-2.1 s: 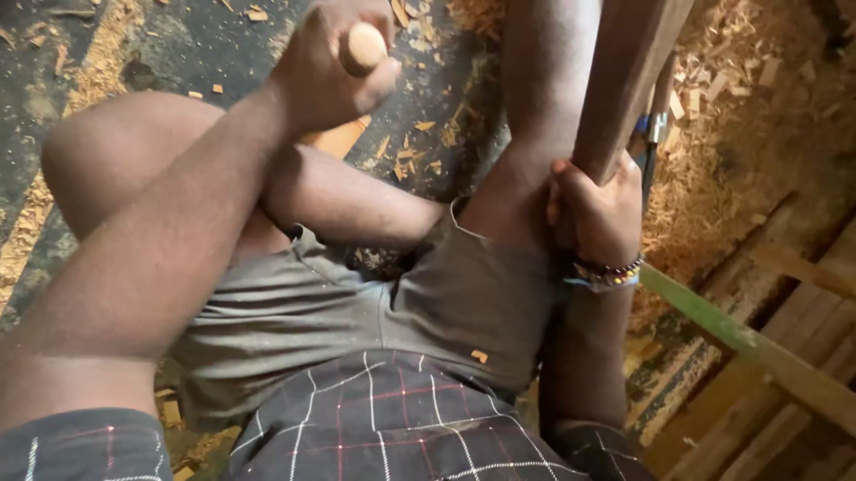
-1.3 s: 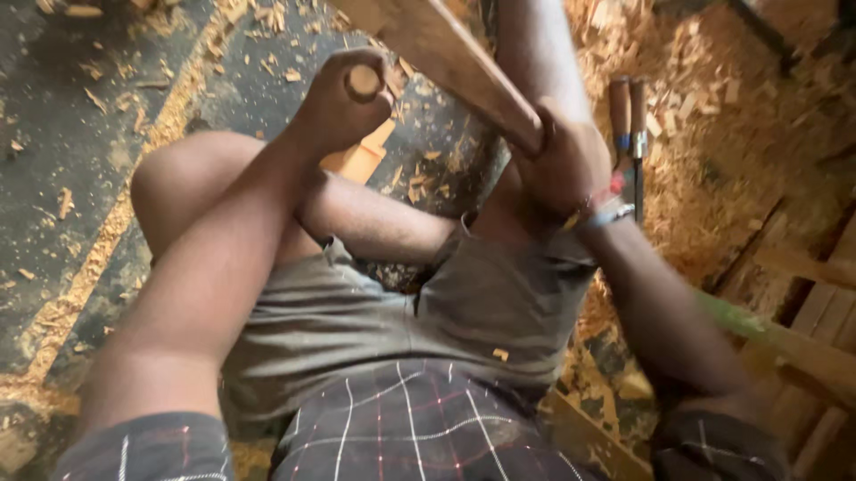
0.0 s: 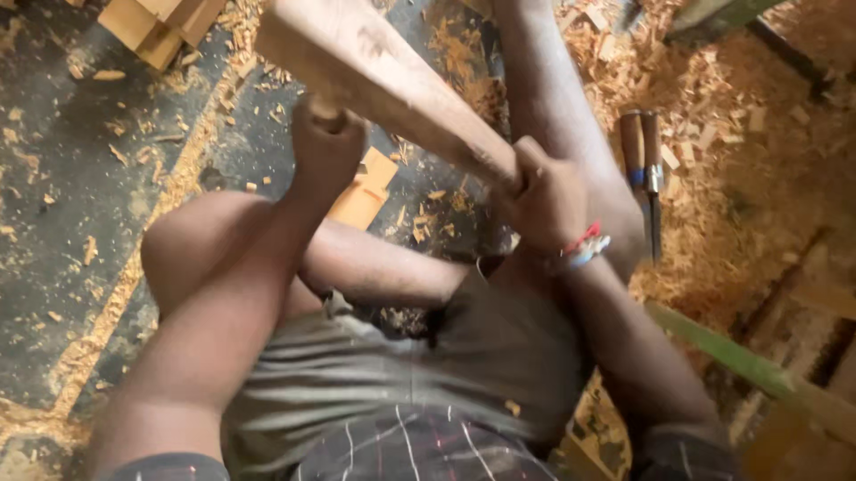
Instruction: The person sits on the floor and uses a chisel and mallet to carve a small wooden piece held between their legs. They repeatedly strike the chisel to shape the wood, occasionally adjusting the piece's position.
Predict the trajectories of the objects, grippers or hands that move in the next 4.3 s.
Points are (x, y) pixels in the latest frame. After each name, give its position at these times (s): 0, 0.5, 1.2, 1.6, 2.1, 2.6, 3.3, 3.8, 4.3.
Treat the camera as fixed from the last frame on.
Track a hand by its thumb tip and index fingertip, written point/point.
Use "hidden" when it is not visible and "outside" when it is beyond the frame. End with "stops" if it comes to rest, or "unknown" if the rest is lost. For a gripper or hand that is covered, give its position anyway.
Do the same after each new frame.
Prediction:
wide chisel with light wooden handle: (328, 114) (365, 73) (406, 104) (419, 98) (424, 93) (405, 91) (363, 142) (361, 150) (361, 164)
wooden club mallet: (388, 91) (521, 70) (464, 77) (612, 62) (521, 77) (593, 63) (593, 63) (678, 83) (762, 143)
left hand: (357, 111)/(351, 102) (405, 81)/(388, 79) (440, 113)/(426, 103) (454, 96)/(441, 86) (441, 107)/(435, 102) (426, 99)/(418, 87) (400, 152)/(382, 149) (392, 160)/(381, 160) (397, 165)/(383, 169)
right hand: (499, 184)/(514, 170) (509, 166)/(518, 164) (510, 165)/(524, 128) (552, 101)/(568, 93) (516, 151)/(524, 117) (541, 120)/(556, 97) (534, 136)/(554, 108) (540, 143)/(552, 139) (575, 182)/(602, 179)

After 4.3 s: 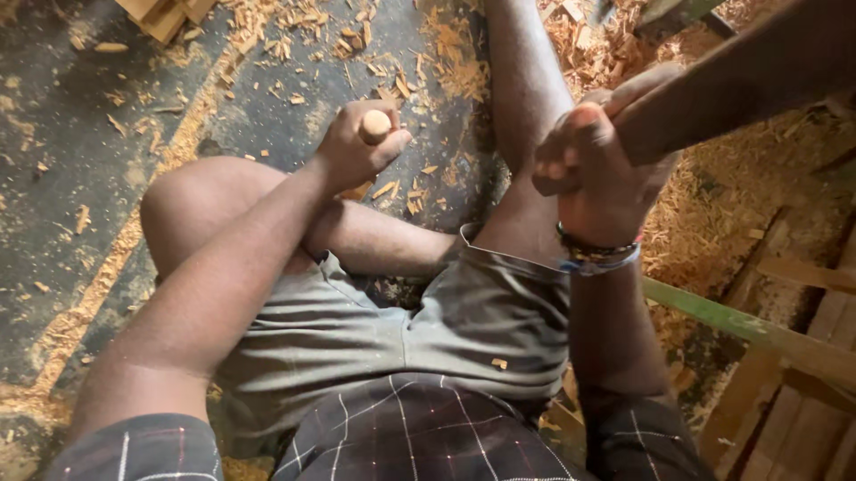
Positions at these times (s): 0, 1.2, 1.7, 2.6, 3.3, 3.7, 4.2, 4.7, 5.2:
wide chisel with light wooden handle: (372, 131) (320, 28) (332, 22) (409, 73) (391, 51) (399, 47) (399, 53) (332, 61) (350, 98)
wooden club mallet: (742, 77) (437, 60) (419, 52) (618, 32) (539, 36) (485, 42) (568, 33) (530, 39) (764, 22)
left hand: (406, 133)/(392, 137) (365, 14)/(345, 31) (359, 39)/(351, 16) (433, 79)/(424, 64) (414, 61)/(406, 47) (416, 56)/(410, 47) (423, 63)/(407, 62) (374, 72)/(354, 74) (381, 103)/(367, 106)
right hand: (579, 124)/(603, 123) (439, 164)/(446, 160) (451, 143)/(456, 97) (535, 106)/(546, 104) (524, 94)/(542, 67) (506, 118)/(521, 89) (522, 81)/(538, 70) (509, 109)/(518, 84) (607, 62)/(613, 58)

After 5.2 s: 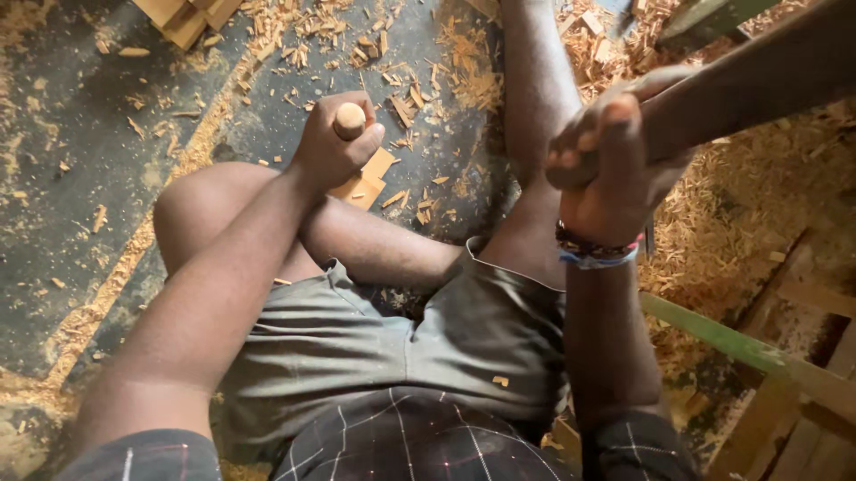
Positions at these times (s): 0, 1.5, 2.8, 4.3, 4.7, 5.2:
wide chisel with light wooden handle: (348, 124) (408, 106) (546, 90) (382, 59) (394, 67) (386, 68)
wooden club mallet: (762, 80) (476, 96) (476, 96) (476, 96) (426, 43) (578, 27)
small wooden workpiece with tenon: (362, 184) (362, 184) (359, 147) (342, 172) stops
left hand: (379, 130)/(365, 132) (411, 100)/(396, 85) (337, 155)/(341, 125) (411, 75)/(408, 52) (421, 72)/(413, 56) (411, 79)/(396, 58)
right hand: (603, 107)/(610, 103) (420, 156)/(428, 108) (525, 115)/(526, 104) (408, 126)/(419, 124) (449, 133)/(468, 109) (535, 83)/(543, 82)

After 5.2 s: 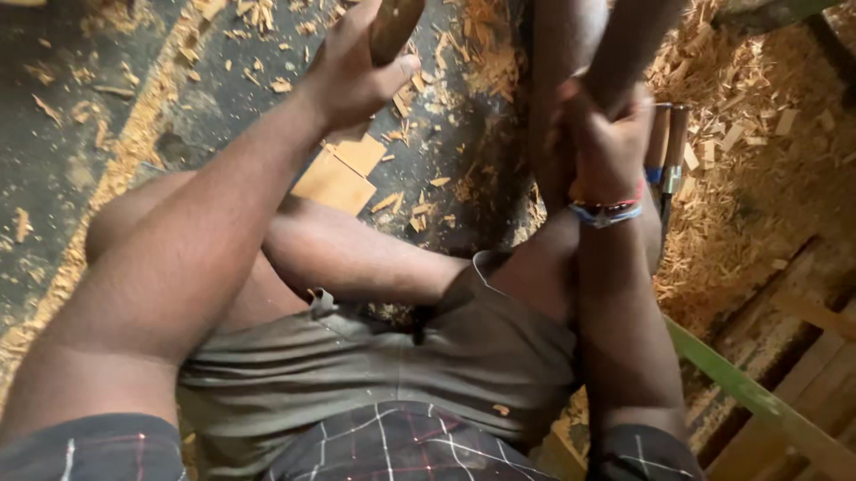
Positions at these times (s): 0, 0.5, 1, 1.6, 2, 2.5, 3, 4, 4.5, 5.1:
wide chisel with light wooden handle: (383, 51) (382, 52) (391, 56) (387, 62) (364, 49) (354, 23) (270, 97) (301, 100) (302, 101) (326, 108)
wooden club mallet: (635, 37) (649, 82) outside (598, 6) (601, 4) (563, 9) (637, 34) (481, 109) (479, 121) (457, 131)
left hand: (414, 66)/(396, 38) (410, 61)/(399, 40) (416, 69)/(409, 42) (408, 76)/(401, 48) (386, 66)/(379, 31) (392, 44)/(372, 24) (332, 109)/(303, 102) (344, 105)/(318, 103) (343, 105)/(318, 102) (360, 113)/(337, 110)
right hand: (565, 87)/(574, 86) (649, 5)/(655, 17) (590, 45)/(609, 35) (547, 84)/(570, 59) (535, 86)/(564, 50) (517, 114)/(536, 86) (523, 110)/(558, 89) (467, 196)/(469, 200) (468, 187)/(466, 193) (457, 193)/(461, 204)

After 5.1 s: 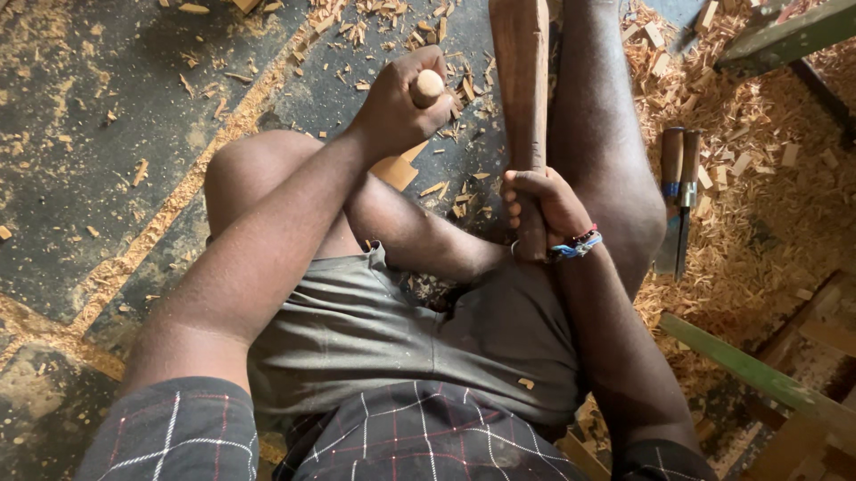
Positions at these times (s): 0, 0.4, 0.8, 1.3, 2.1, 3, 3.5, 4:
wide chisel with light wooden handle: (424, 92) (422, 85) (422, 86) (423, 89) (405, 78) (423, 98) (433, 103) (428, 96)
wooden club mallet: (523, 100) (525, 104) (527, 97) (722, 70) (589, 79) (592, 83) (589, 89) (606, 91)
left hand: (447, 98)/(431, 94) (445, 96)/(430, 89) (443, 95)/(431, 89) (442, 98)/(433, 93) (433, 93)/(419, 92) (448, 108)/(436, 103) (457, 110)/(449, 106) (452, 105)/(443, 103)
right hand: (509, 175)/(511, 185) (508, 179)/(511, 193) (508, 179)/(512, 189) (598, 117)/(623, 96) (560, 155)/(586, 137) (563, 148)/(583, 122) (560, 148)/(584, 126) (572, 145)/(601, 117)

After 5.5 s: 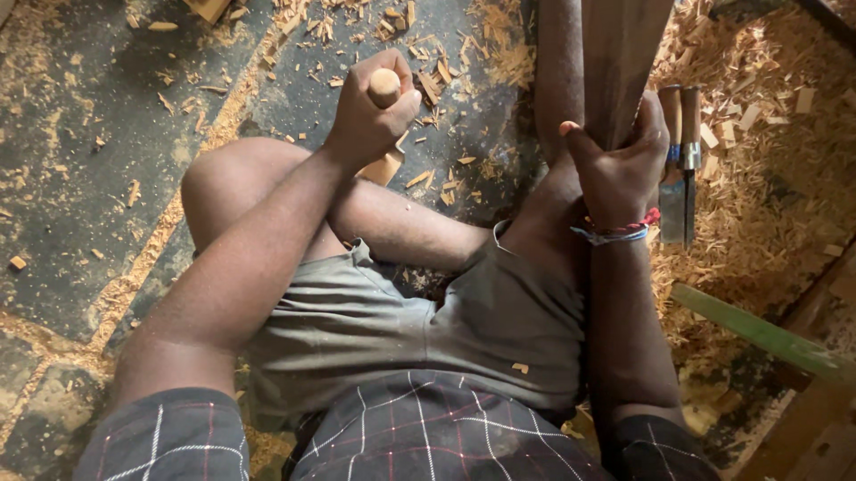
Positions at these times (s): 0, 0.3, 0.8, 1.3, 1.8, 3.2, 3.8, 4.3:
wide chisel with light wooden handle: (383, 91) (381, 92) (379, 92) (381, 90) (409, 101) (415, 108) (407, 108) (412, 116)
wooden club mallet: (622, 56) (619, 63) (636, 69) (631, 71) (640, 75) (531, 57) (732, 66) (746, 111)
left hand: (415, 98)/(401, 101) (415, 96)/(400, 99) (414, 97)/(399, 99) (416, 97)/(402, 98) (433, 106)/(424, 107) (438, 113)/(424, 108) (430, 113)/(415, 107) (440, 123)/(422, 123)
right hand: (565, 126)/(600, 97) (566, 126)/(602, 99) (574, 122)/(611, 104) (573, 123)/(610, 106) (577, 126)/(622, 107) (552, 121)/(588, 105) (586, 138)/(614, 130) (685, 101)/(715, 98)

